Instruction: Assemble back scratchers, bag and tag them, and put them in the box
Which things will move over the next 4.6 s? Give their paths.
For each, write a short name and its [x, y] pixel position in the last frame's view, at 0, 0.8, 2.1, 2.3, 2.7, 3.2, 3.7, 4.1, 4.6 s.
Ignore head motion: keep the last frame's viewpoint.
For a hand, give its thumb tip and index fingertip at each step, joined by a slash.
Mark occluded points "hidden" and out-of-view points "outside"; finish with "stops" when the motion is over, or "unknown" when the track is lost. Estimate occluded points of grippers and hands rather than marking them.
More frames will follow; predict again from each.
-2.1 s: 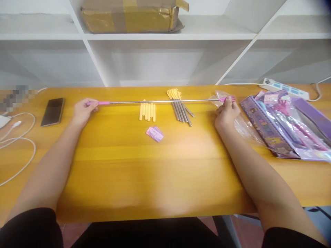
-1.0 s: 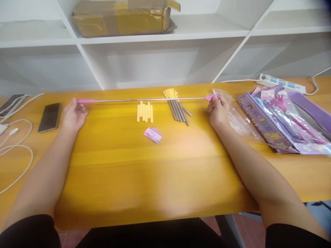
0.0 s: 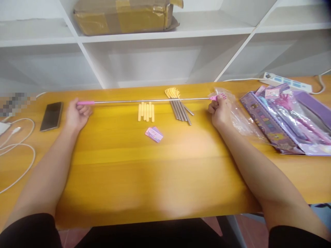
pink telescopic back scratcher: [151, 101] [158, 115] [147, 130] [147, 130] [148, 129] [148, 130] [147, 126] [148, 116] [150, 101]
right hand: [218, 91]/[219, 103] [203, 105]/[198, 121] [169, 125]/[174, 137] [169, 125]/[175, 137] [169, 125]/[175, 137] [169, 125]/[174, 136] [169, 123]/[170, 133] [180, 112]/[185, 126] [205, 94]/[210, 107]

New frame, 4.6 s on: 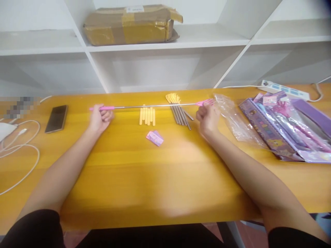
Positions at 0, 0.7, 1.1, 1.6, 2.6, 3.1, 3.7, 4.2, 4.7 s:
pink telescopic back scratcher: [152, 106] [154, 103] [153, 94] [157, 94] [157, 93] [154, 96] [146, 105] [146, 105] [146, 100]
left hand: [102, 102]/[97, 114] [93, 97]/[93, 108] [99, 88]/[98, 100] [99, 87]/[101, 100] [100, 85]/[103, 98] [131, 90]/[138, 108] [135, 95]/[137, 112] [134, 95]/[137, 111] [130, 91]/[127, 103]
right hand: [205, 100]/[210, 113] [219, 93]/[223, 104] [215, 91]/[214, 95] [216, 90]/[213, 95] [216, 89]/[214, 93] [181, 85]/[176, 100] [166, 97]/[163, 114] [163, 97]/[164, 112] [167, 91]/[170, 104]

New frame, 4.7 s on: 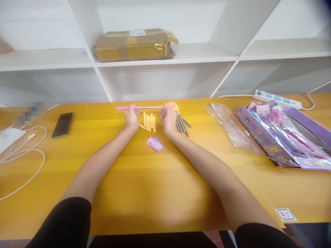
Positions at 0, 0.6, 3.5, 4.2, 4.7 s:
pink telescopic back scratcher: [146, 107] [155, 104] [150, 119] [155, 123] [165, 115]
left hand: [132, 99]/[130, 110] [107, 100]/[104, 108] [142, 110]/[145, 124] [159, 123]/[154, 130] [160, 115]/[165, 116]
right hand: [166, 100]/[169, 112] [207, 99]/[207, 105] [169, 109]/[166, 123] [162, 108]/[161, 121] [165, 104]/[176, 108]

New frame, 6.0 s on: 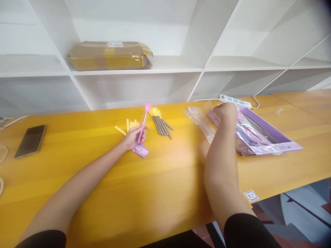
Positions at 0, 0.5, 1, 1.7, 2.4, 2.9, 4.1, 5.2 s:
pink telescopic back scratcher: [144, 123] [145, 121] [141, 117] [134, 111] [162, 87] [155, 108] [138, 113] [122, 107]
clear plastic bag: hidden [189, 78] [146, 133] [139, 125] [120, 111] [94, 100] [114, 103] [95, 94]
left hand: [145, 125]/[147, 129] [149, 133]/[151, 126] unknown
right hand: [216, 108]/[215, 108] [194, 83]/[193, 82] [127, 121]/[135, 125] [135, 113]/[135, 114] [162, 82]/[156, 92] [151, 107]/[153, 116] [141, 114]/[139, 99] [140, 115]/[136, 106]

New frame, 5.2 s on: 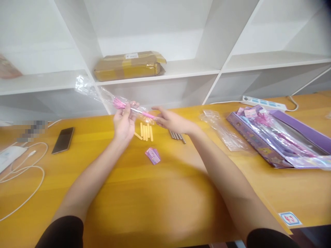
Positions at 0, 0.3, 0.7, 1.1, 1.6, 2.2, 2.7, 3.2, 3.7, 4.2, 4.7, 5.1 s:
pink telescopic back scratcher: [137, 111] [131, 109] [131, 110] [126, 109] [125, 109] [124, 111] [122, 108] [124, 108] [125, 108] [127, 103] [134, 92] [137, 91]
clear plastic bag: [115, 101] [108, 99] [110, 102] [104, 98] [118, 104] [118, 110] [118, 107] [118, 106] [119, 106] [120, 98] [127, 79] [128, 73]
left hand: [129, 101]/[128, 104] [120, 99]/[119, 102] [118, 98]/[116, 101] [117, 97]/[117, 101] [133, 105]/[131, 108] [139, 107]/[137, 109] [140, 107]/[133, 108] [145, 110]/[136, 108] [149, 113]/[140, 109] [151, 120]/[142, 106] [151, 116]/[140, 101] [154, 122]/[147, 101]
right hand: [154, 119]/[150, 110] [156, 119]/[152, 116] [157, 120]/[158, 122] [153, 117]/[152, 117] [149, 118]/[147, 113] [151, 112]/[155, 122] [153, 110]/[156, 120] [150, 115]/[156, 123] [151, 117]/[153, 122] [152, 113]/[153, 109] [152, 115]/[154, 115] [150, 118]/[155, 117]

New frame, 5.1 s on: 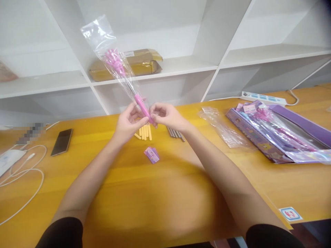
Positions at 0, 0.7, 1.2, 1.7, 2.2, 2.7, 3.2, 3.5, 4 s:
pink telescopic back scratcher: [133, 91] [141, 87] [141, 90] [143, 93] [146, 95] [150, 95] [144, 97] [143, 100] [143, 104]
clear plastic bag: [122, 72] [133, 69] [135, 76] [139, 83] [143, 88] [148, 84] [140, 87] [139, 90] [139, 95]
left hand: [151, 121]/[144, 100] [153, 123]/[152, 111] [150, 121]/[151, 112] [149, 122]/[151, 115] [151, 124]/[150, 122] [150, 126]/[151, 123] [153, 128]/[151, 119] [153, 130]/[149, 122] [149, 131]/[149, 124]
right hand: [146, 118]/[152, 117] [149, 123]/[156, 128] [149, 124]/[160, 124] [148, 125]/[158, 131] [149, 126]/[155, 136] [148, 129]/[155, 138] [151, 128]/[156, 138] [150, 129]/[155, 139] [150, 134]/[156, 141]

